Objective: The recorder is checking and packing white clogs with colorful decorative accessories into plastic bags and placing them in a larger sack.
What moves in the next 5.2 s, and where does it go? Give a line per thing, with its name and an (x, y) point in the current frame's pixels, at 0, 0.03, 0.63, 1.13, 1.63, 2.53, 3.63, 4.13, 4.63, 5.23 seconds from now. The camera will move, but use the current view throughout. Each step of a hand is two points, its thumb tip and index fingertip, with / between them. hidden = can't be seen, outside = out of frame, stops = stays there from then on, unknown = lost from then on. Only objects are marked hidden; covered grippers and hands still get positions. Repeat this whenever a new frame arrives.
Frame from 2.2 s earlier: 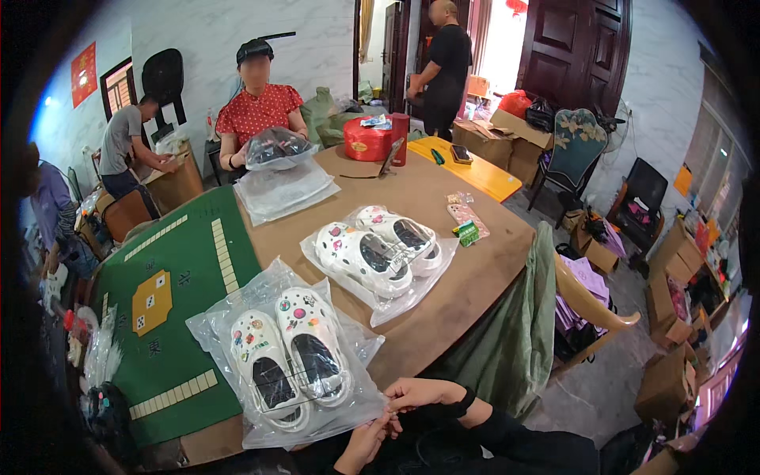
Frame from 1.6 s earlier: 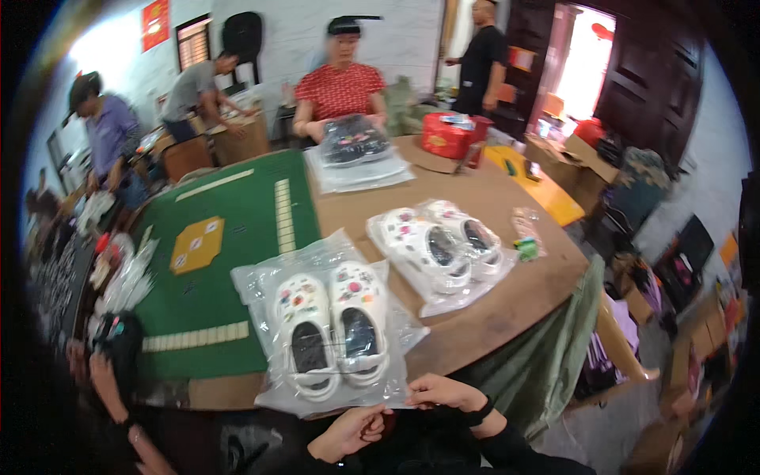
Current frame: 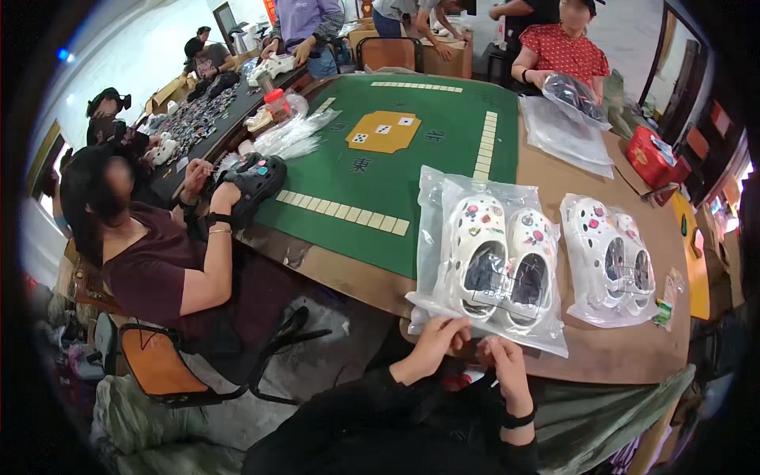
left hand: (464, 319)/(468, 329) (465, 317)/(469, 327) (465, 324)/(467, 333) (467, 324)/(468, 333) (468, 326)/(468, 339) (433, 316)/(437, 324) (425, 310)/(431, 310) (442, 339)/(447, 318) (441, 326)/(450, 313) (446, 338)/(453, 325)
right hand: (495, 338)/(483, 351) (489, 335)/(477, 346) (481, 322)/(476, 332) (483, 321)/(476, 333) (484, 323)/(478, 334) (479, 329)/(476, 342) (485, 328)/(482, 337) (450, 336)/(444, 339) (460, 331)/(452, 346) (454, 334)/(447, 339)

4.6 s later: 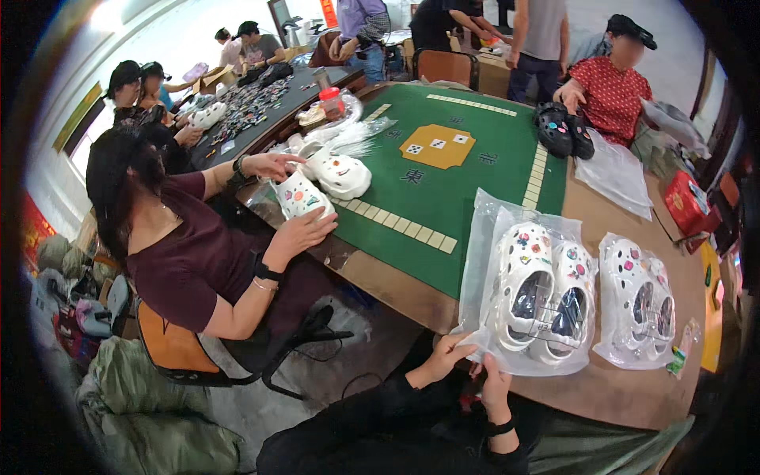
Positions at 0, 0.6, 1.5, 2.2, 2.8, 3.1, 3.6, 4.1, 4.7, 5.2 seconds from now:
left hand: (472, 346)/(481, 335) (475, 358)/(483, 347) (479, 354)/(482, 355) (484, 355)/(487, 353) (483, 354)/(488, 345) (482, 355)/(484, 353) stops

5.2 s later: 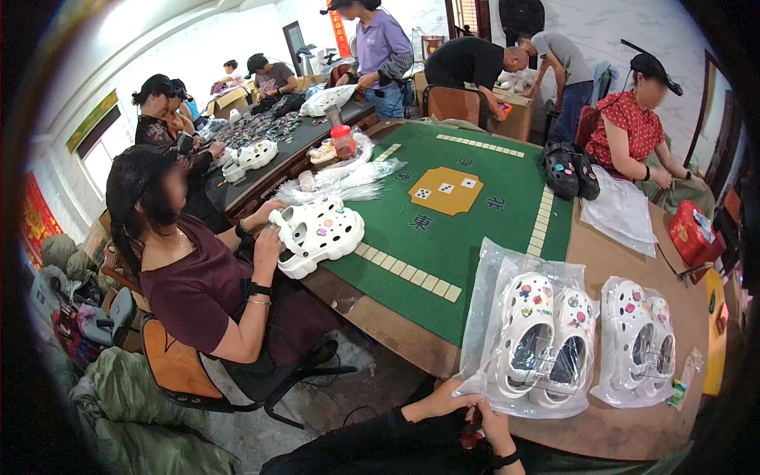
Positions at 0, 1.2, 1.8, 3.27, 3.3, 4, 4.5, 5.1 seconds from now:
left hand: (480, 397)/(483, 396) (481, 398)/(482, 398) (478, 403)/(480, 399) (456, 392)/(462, 377) (456, 392)/(463, 378) (456, 393)/(462, 381) (474, 400)/(475, 391) (477, 399)/(478, 389)
right hand: (482, 397)/(471, 405) (482, 398)/(471, 405) (479, 404)/(470, 411) (459, 400)/(462, 386) (459, 400)/(461, 387) (460, 403)/(462, 390) (472, 404)/(470, 397) (478, 402)/(475, 394)

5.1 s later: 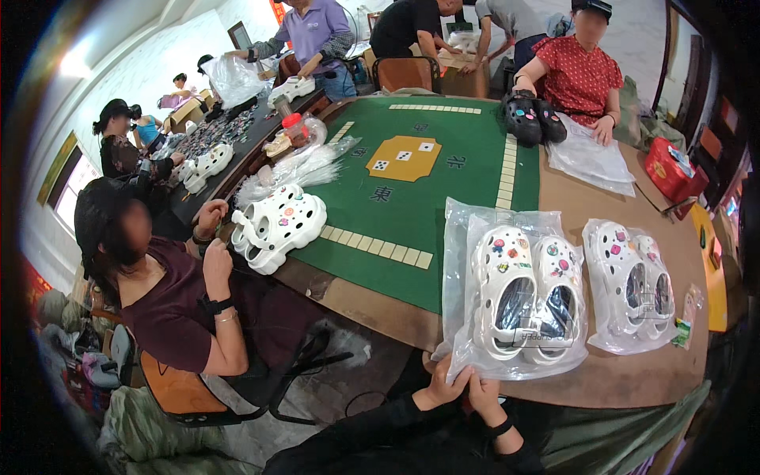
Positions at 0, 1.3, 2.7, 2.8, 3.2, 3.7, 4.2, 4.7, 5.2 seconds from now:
bagged pair of white clogs with charms: (526, 296) (525, 296) (524, 295) (528, 295) (577, 263) (634, 290) (515, 294) stops
empty clear plastic shoe bags: (235, 81) (378, 122) (406, 149) (417, 141) (426, 169) (503, 275) (558, 376) stops
left hand: (470, 367)/(469, 356) (377, 169)/(347, 142) (376, 165)/(375, 158) (367, 141)/(363, 142) (417, 111)/(421, 109) (527, 363)/(537, 344) (492, 431)/(498, 415) (446, 349)/(445, 361) (417, 326)/(430, 328)
right hand: (472, 370)/(468, 362) (469, 370)/(461, 386) (464, 363)/(457, 381) (471, 357)/(460, 367) (603, 334)/(586, 274) (561, 380)/(556, 364) (471, 376)/(465, 359) (466, 351)/(454, 353) (493, 387)/(492, 368)

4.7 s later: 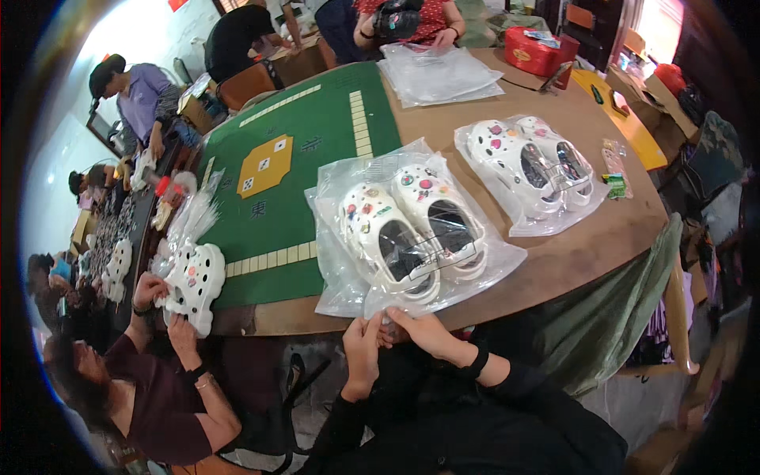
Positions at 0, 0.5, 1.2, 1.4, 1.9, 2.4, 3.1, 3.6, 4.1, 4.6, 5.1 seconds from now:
bagged pair of white clogs with charms: (531, 167) (531, 167) (531, 167) (531, 167) (531, 167) (531, 167) (537, 165) (636, 261) (651, 330) hidden hidden
large green woven sack: (612, 309) (612, 309) (612, 321) (615, 321) (611, 320) (617, 315) (630, 296) (588, 344) (607, 319) (625, 305) (631, 298)
left hand: (380, 315)/(387, 326) (339, 308)/(353, 304) (517, 344)/(520, 340) (565, 335)/(551, 320) (556, 309)/(558, 311) (559, 306)/(558, 313) (554, 330)/(550, 323) (561, 308)/(550, 316) (568, 310)/(564, 317) (566, 323)/(563, 327) (551, 321)/(551, 316)
right hand: (395, 308)/(387, 315) (435, 329)/(428, 311) (567, 323)/(573, 329) (572, 313)/(571, 318) (610, 317)/(610, 316) (648, 324)/(652, 336) (561, 208)/(562, 194) (703, 303)/(698, 290) (676, 338)/(672, 337) (611, 278)/(631, 263) (444, 283)/(438, 245)

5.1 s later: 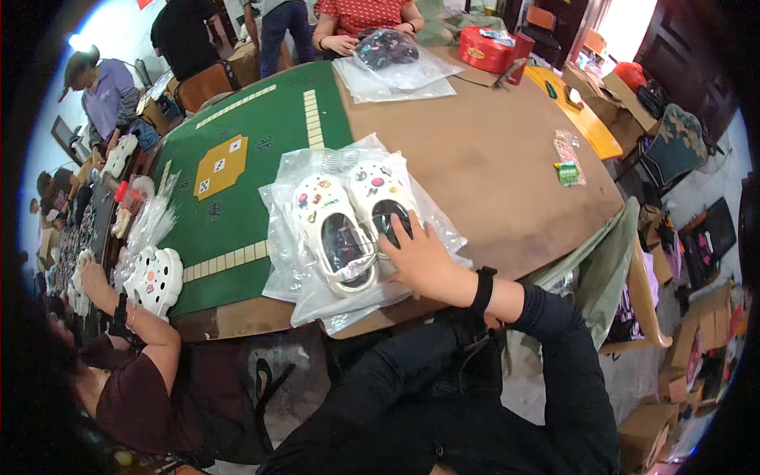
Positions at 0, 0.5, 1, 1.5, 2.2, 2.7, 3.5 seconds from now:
bagged pair of white clogs with charms: (354, 228) (372, 207) (625, 234) (608, 288) (569, 301) (567, 302) hidden
large green woven sack: (588, 279) (591, 281) (545, 325) (561, 305) (577, 300) (576, 297) (561, 308)
left hand: (509, 307)/(508, 303) (520, 290)/(519, 288) (517, 306)/(513, 305) (519, 315)/(512, 308) (518, 315)/(514, 311) (520, 306)/(524, 305) (484, 270)/(486, 249)
right hand: (395, 275)/(386, 238) (442, 189)/(437, 179) (649, 297)/(647, 285) (622, 320)/(614, 317) (559, 329)/(574, 327) (538, 345)/(548, 335) (477, 299)/(488, 281)

